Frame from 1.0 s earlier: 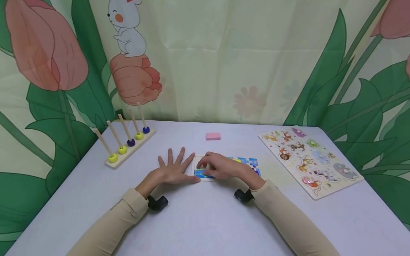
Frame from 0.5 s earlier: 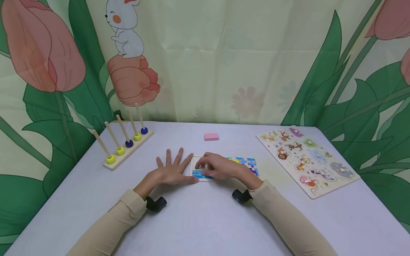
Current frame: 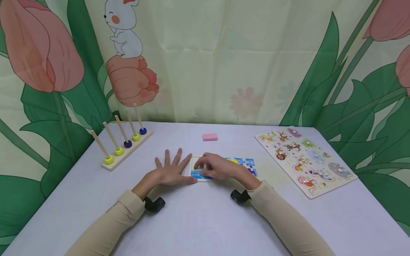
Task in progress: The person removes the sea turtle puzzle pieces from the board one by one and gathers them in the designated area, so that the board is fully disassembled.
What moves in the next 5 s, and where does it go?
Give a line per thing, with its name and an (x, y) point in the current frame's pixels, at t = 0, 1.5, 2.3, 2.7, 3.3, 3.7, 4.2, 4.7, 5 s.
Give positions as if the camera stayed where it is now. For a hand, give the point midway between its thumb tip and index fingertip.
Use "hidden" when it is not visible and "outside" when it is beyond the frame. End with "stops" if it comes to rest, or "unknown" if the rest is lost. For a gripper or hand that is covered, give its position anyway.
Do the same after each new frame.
light blue corner puzzle piece: (195, 174) (195, 174) (196, 173) (196, 173) (197, 172) (208, 172) (226, 177) (230, 182) (230, 182)
right hand: (200, 173) (200, 172) (198, 174) (198, 174) (200, 173) (211, 174) (230, 179) (234, 184) (234, 184)

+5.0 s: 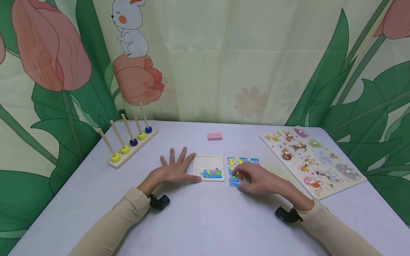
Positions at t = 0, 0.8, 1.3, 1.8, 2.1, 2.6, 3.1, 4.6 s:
right hand: (238, 183) (238, 183) (234, 182) (219, 173) (214, 174) stops

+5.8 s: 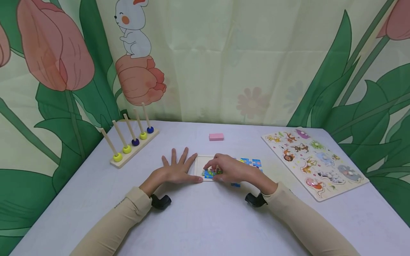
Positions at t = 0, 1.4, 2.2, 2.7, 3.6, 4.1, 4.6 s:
blue and green edge puzzle piece: (209, 174) (247, 181) (247, 182) stops
right hand: (211, 176) (248, 184) (250, 187) (249, 186) (224, 173) stops

